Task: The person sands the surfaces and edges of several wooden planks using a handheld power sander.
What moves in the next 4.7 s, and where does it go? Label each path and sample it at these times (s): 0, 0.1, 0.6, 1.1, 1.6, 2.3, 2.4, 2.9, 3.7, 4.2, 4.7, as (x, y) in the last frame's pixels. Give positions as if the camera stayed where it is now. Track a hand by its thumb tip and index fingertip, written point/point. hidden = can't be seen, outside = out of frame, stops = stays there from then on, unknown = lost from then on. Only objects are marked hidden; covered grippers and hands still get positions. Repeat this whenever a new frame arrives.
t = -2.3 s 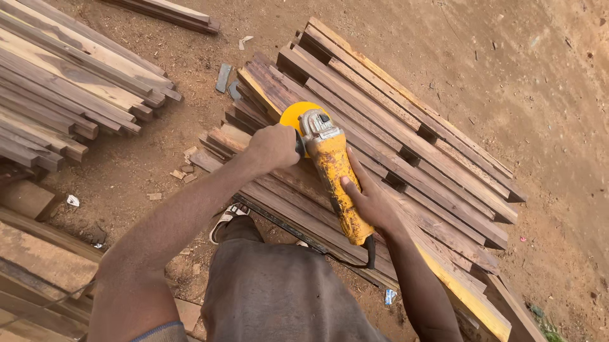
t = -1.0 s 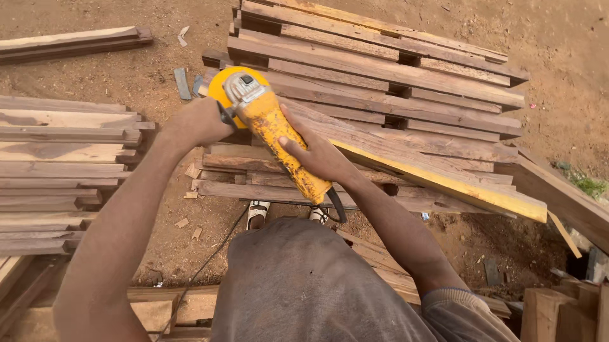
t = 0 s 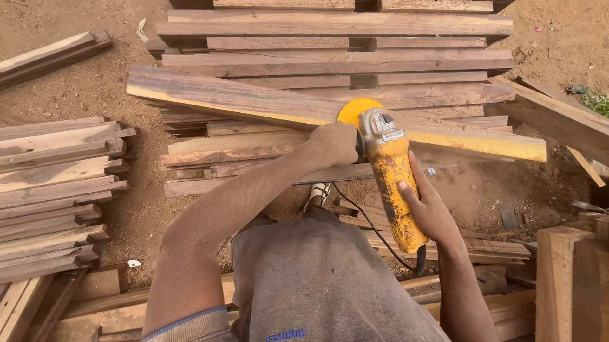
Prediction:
yellow handheld power sander: (390, 166) (364, 150) (208, 115) (385, 174) (425, 182) (239, 126) (280, 130) (443, 169) (403, 140) (369, 138) (489, 173)
left hand: (348, 153)/(343, 148) (318, 143)/(313, 137) (173, 122)/(161, 128) (339, 161)/(331, 160) (389, 165)/(384, 157) (207, 129)/(190, 126) (242, 132)/(228, 130) (407, 155)/(397, 154) (360, 127)/(347, 131) (338, 133)/(321, 129) (463, 142)/(454, 139)
right hand: (401, 183)/(411, 151) (376, 168)/(384, 135) (220, 131)/(222, 92) (397, 194)/(407, 160) (438, 202)/(446, 175) (257, 147)/(261, 105) (298, 151)/(304, 111) (455, 187)/(463, 160) (423, 159)/(429, 130) (392, 164)/(398, 133) (505, 185)/(517, 171)

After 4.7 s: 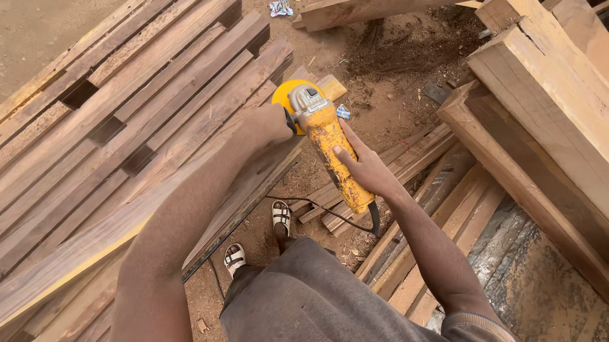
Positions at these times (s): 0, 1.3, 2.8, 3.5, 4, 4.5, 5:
yellow handheld power sander: (325, 139) (124, 236) (309, 230) outside (3, 227) (121, 225) (302, 214)
left hand: (283, 126)/(277, 127) (93, 240)/(78, 242) (270, 223)/(266, 217) outside outside (108, 231)/(102, 232) (271, 218)/(267, 215)
right hand: (336, 149)/(344, 119) (128, 275)/(136, 220) (311, 218)/(313, 209) outside outside/(2, 222) (93, 260)/(126, 211) (299, 228)/(310, 203)

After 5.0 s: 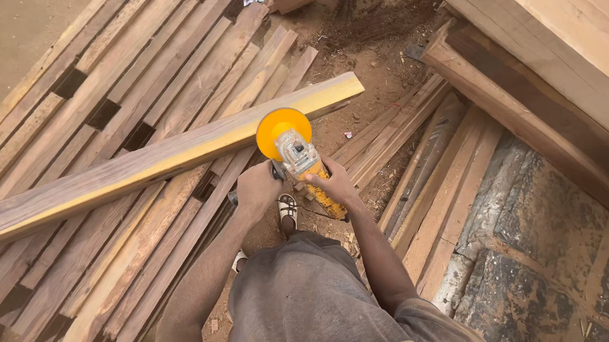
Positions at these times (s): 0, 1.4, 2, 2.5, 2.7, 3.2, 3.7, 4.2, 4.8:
yellow handheld power sander: (306, 166) (122, 308) outside (181, 319) (156, 292) (126, 207) (55, 278) (110, 222) (40, 237)
notched brown and yellow wooden plank: (181, 152) (181, 152) (144, 167) (148, 188) (125, 166) stops
left hand: (279, 173)/(275, 172) (121, 336)/outside outside outside (174, 310)/(181, 315) (132, 235)/(128, 238) (68, 304)/(70, 303) (108, 248)/(106, 241) (41, 268)/(47, 267)
right hand: (306, 178)/(313, 159) (109, 248)/(77, 197) (159, 176)/(126, 147) (160, 215)/(115, 197) (208, 269)/(150, 254) (151, 220)/(105, 190) (79, 290)/(26, 267) (130, 238)/(88, 202) (60, 252)/(15, 219)

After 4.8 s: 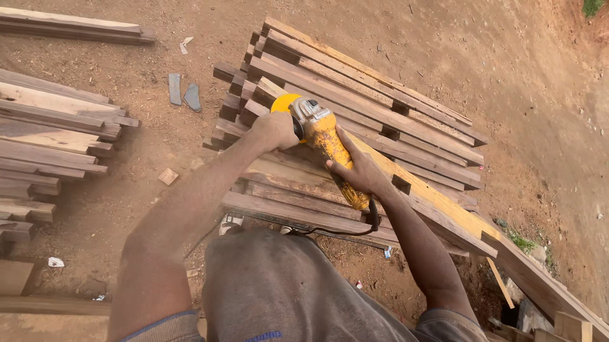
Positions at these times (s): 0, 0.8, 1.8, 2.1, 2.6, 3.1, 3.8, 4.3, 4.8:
yellow handheld power sander: (324, 143) (340, 185) (452, 267) (392, 229) (273, 160) (335, 178) (305, 135) (354, 168) (438, 225)
left hand: (287, 141)/(281, 140) (303, 181)/(294, 178) (426, 246)/(422, 236) (360, 215)/(352, 208) (238, 159)/(225, 153) (300, 167)/(297, 162) (266, 127)/(257, 120) (318, 153)/(308, 148) (403, 199)/(396, 195)
right hand: (328, 165)/(338, 127) (343, 213)/(357, 172) (449, 286)/(476, 266) (392, 254)/(417, 225) (284, 197)/(298, 151) (338, 204)/(360, 166) (307, 153)/(327, 113) (361, 189)/(378, 152) (446, 240)/(459, 210)

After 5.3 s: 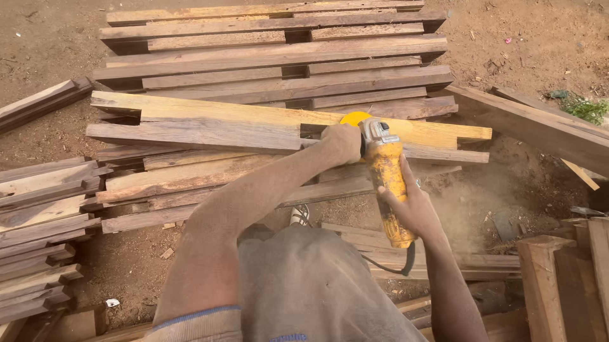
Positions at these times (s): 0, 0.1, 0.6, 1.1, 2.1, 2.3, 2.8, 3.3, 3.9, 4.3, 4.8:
yellow handheld power sander: (385, 171) (350, 159) (175, 137) (272, 147) (374, 152) (305, 138) (231, 142) (380, 151) (459, 170) (373, 165) (450, 161)
left hand: (351, 153)/(347, 145) (319, 144)/(313, 140) (151, 143)/(135, 141) (237, 144)/(231, 144) (345, 128)/(342, 126) (273, 122)/(270, 118) (198, 142)/(186, 141) (344, 141)/(337, 138) (427, 145)/(423, 142) (340, 158)/(330, 153) (419, 139)/(414, 131)
right hand: (383, 191)/(405, 155) (349, 183)/(371, 144) (176, 164)/(181, 111) (272, 175)/(285, 124) (367, 172)/(397, 137) (302, 161)/(323, 120) (235, 175)/(243, 124) (383, 176)/(406, 136) (455, 183)/(487, 158) (382, 190)/(406, 153) (450, 176)/(483, 154)

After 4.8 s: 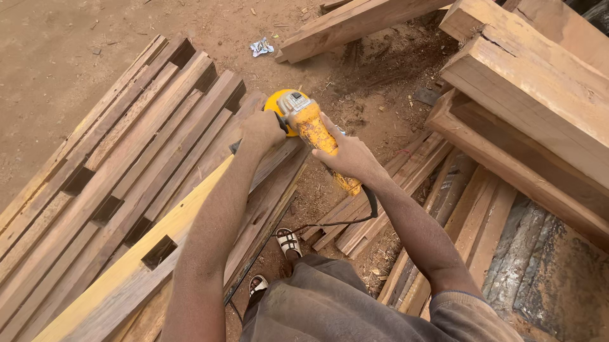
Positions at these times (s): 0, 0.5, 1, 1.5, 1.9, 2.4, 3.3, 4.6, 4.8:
yellow handheld power sander: (312, 133) (309, 143) (274, 165) (176, 282) (284, 176) (291, 186) (222, 250) outside outside
left hand: (278, 134)/(270, 130) (274, 143)/(266, 142) (244, 171)/(231, 171) (152, 290)/(144, 300) (249, 177)/(241, 176) (258, 186)/(246, 188) (188, 259)/(184, 258) outside outside
right hand: (315, 156)/(323, 112) (315, 165)/(320, 121) (284, 188)/(284, 140) (195, 315)/(169, 266) (291, 206)/(295, 158) (303, 212)/(310, 162) (231, 286)/(221, 231) outside outside/(97, 340)

